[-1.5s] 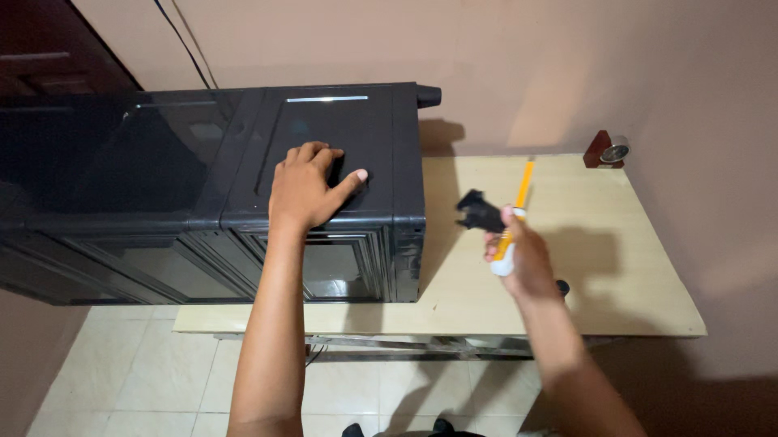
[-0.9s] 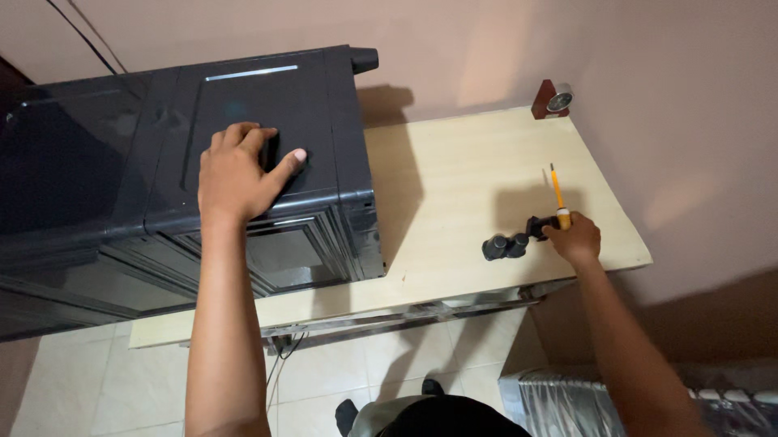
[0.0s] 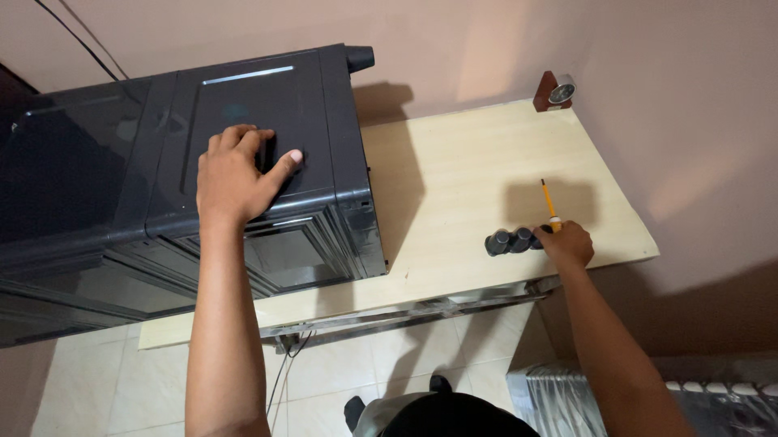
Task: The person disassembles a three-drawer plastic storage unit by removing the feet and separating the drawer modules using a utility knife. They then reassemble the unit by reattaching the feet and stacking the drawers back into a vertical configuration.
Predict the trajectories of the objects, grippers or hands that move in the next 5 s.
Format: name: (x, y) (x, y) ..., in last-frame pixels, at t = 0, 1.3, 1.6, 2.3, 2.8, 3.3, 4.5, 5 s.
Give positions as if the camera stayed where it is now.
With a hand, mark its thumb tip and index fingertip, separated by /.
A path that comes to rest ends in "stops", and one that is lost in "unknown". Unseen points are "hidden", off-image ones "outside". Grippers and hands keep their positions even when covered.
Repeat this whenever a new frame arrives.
black plastic storage unit with white doors: (115, 200) (115, 200) (115, 200) (115, 200) (115, 200) (110, 218) (35, 173) (24, 192)
yellow and white screwdriver: (553, 218) (500, 183) (424, 132) (351, 103) (349, 54) (362, 58) (367, 31) (391, 119)
black plastic foot: (360, 57) (360, 57) (360, 57) (360, 57) hidden hidden outside (356, 81)
left hand: (299, 155)/(268, 138) (270, 138)/(261, 135) (284, 154)/(257, 137) (220, 155)/(205, 129) outside outside outside outside
right hand: (531, 232)/(558, 238) (487, 184)/(488, 196) (414, 142)/(415, 145) (342, 120)/(360, 116) (346, 74)/(371, 73) (360, 73)/(385, 73) (359, 58)/(386, 77) (365, 124)/(393, 134)

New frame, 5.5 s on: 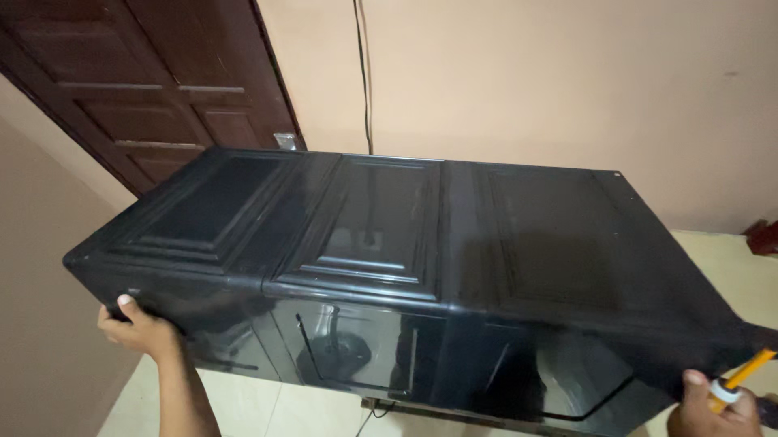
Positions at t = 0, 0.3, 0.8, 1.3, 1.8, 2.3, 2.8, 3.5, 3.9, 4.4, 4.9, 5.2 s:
black plastic storage unit with white doors: (371, 279) (358, 283) (371, 286) (410, 300) stops
yellow and white screwdriver: (729, 388) (680, 395) (661, 406) (708, 430) outside outside (635, 326) (649, 304) (654, 314) (664, 325) (661, 329) (664, 331)
black plastic foot: (761, 340) (722, 364) (697, 377) (712, 376) (712, 376) (712, 376) (725, 370) (723, 369) (722, 370) (725, 376) stops
left hand: (121, 298)/(108, 301) (118, 313)/(114, 322) (167, 323)/(177, 308) (436, 327)/(396, 309) outside outside (608, 317)/(584, 283) (655, 292)/(625, 257) (655, 299)/(630, 271) (661, 314)/(648, 290) (657, 318)/(648, 294) (660, 322)/(650, 297)
right hand: (698, 369)/(709, 387) (652, 386)/(663, 411) (634, 395)/(652, 399) (683, 421)/(676, 416) outside outside (751, 364)/(740, 351) (721, 356)/(707, 361) (723, 355)/(707, 361) (722, 357)/(709, 364) (724, 359)/(713, 365) (715, 358)/(708, 367)

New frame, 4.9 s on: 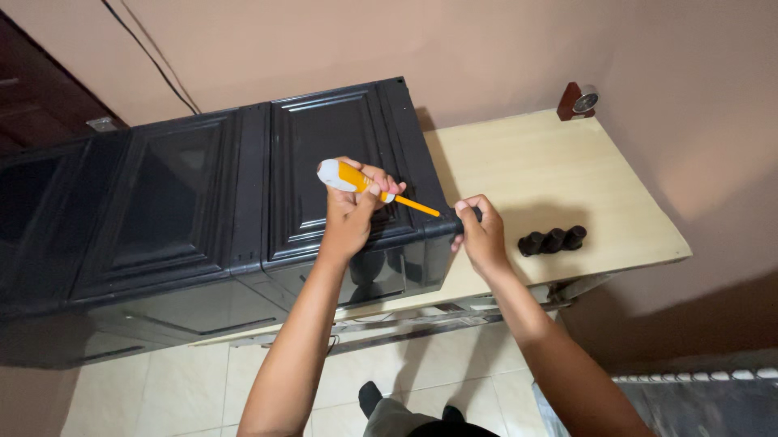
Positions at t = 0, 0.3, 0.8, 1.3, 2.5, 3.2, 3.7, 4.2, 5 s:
yellow and white screwdriver: (379, 193) (380, 193) (378, 191) (374, 188) (373, 188) (367, 177) (425, 188) (458, 170) (418, 96)
black plastic foot: (470, 216) (471, 216) (474, 216) (465, 219) (573, 258) stops
left hand: (375, 184)/(360, 166) (377, 187)/(361, 169) (374, 182)/(358, 163) (364, 177)/(350, 161) (361, 174)/(347, 160) (354, 170)/(340, 158) (403, 216)/(393, 190) (340, 204)/(331, 187) (139, 205)/(124, 200)
right hand: (461, 202)/(458, 210) (460, 204)/(459, 213) (462, 205)/(462, 213) (469, 204)/(466, 213) (561, 256)/(583, 259) (459, 265)/(452, 256) (446, 172)/(432, 171) (443, 158)/(443, 169) (409, 109)/(430, 109)

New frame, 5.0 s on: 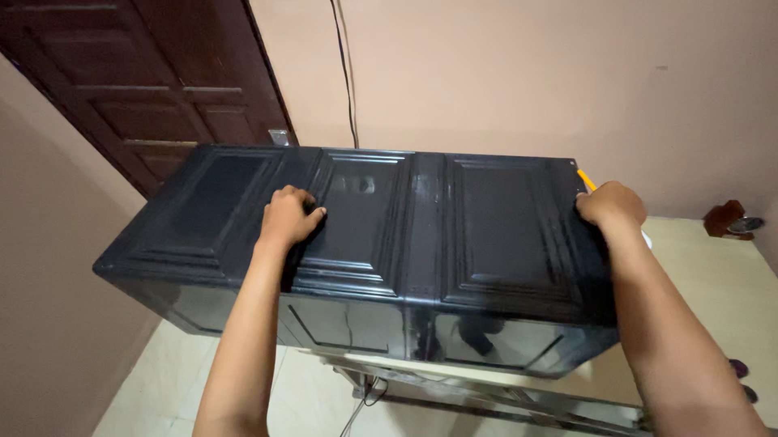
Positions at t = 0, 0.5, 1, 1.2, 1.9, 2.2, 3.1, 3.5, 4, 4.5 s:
black plastic storage unit with white doors: (353, 255) (350, 234) (345, 225) (342, 222) (321, 218) (308, 234) (318, 236) (331, 247) (331, 238) (344, 255)
yellow and white screwdriver: (592, 187) (587, 173) (583, 171) (591, 170) (648, 189) (678, 217) (637, 342) (616, 350) (618, 365) (611, 394)
left hand: (322, 211)/(311, 203) (337, 152)/(327, 141) (361, 152)/(337, 149) (358, 148)/(335, 148) (338, 127)/(310, 120) (317, 144)/(284, 128) (300, 249)/(259, 220) (311, 279)/(272, 250) (307, 280)/(274, 249) (365, 314)/(334, 277)
right hand: (580, 196)/(599, 201) (582, 176)/(597, 188) (555, 177)/(584, 203) (560, 176)/(589, 202) (605, 181)/(628, 206) (630, 212)/(643, 236) (610, 310)/(622, 332) (588, 332)/(600, 354) (625, 355)/(616, 356) (602, 389)/(609, 382)

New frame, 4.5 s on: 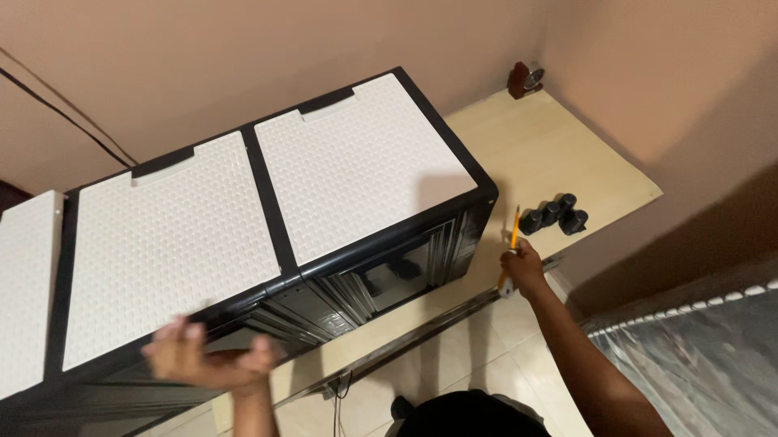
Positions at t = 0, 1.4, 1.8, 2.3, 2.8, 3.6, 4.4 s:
black plastic storage unit with white doors: (188, 273) (188, 273) (188, 273) (188, 273) (188, 273) (188, 273) (214, 318)
yellow and white screwdriver: (512, 249) (506, 206) (505, 217) (506, 224) (504, 233) (475, 228) (475, 228)
left hand: (259, 335)/(196, 324) (428, 315)/(396, 311) (411, 316)/(375, 320) (376, 332)/(341, 335) (329, 345)/(292, 349) outside outside
right hand: (504, 250)/(505, 241) (513, 225)/(513, 214) (506, 225)/(511, 210) (500, 228)/(509, 211) (482, 209)/(493, 189) (433, 183)/(440, 160) (458, 161)/(485, 178)

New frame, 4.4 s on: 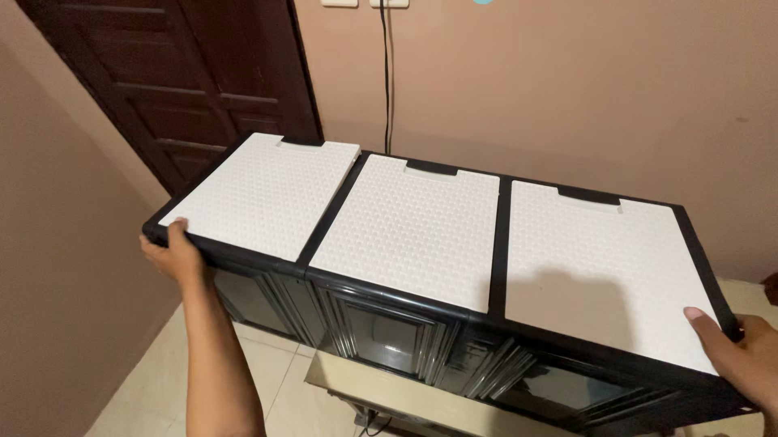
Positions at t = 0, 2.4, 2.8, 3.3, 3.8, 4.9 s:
black plastic storage unit with white doors: (401, 279) (499, 106) (519, 142) (517, 159) (515, 159) (520, 194)
left hand: (181, 220)/(147, 227) outside (769, 256)/(740, 142) (756, 272)/(724, 157) (752, 283)/(721, 172) (474, 221)/(427, 101)
right hand: (692, 313)/(713, 349) (605, 279)/(596, 282) (609, 322)/(598, 322) (624, 308)/(612, 305) (741, 170)/(697, 155) (633, 193)/(636, 197)

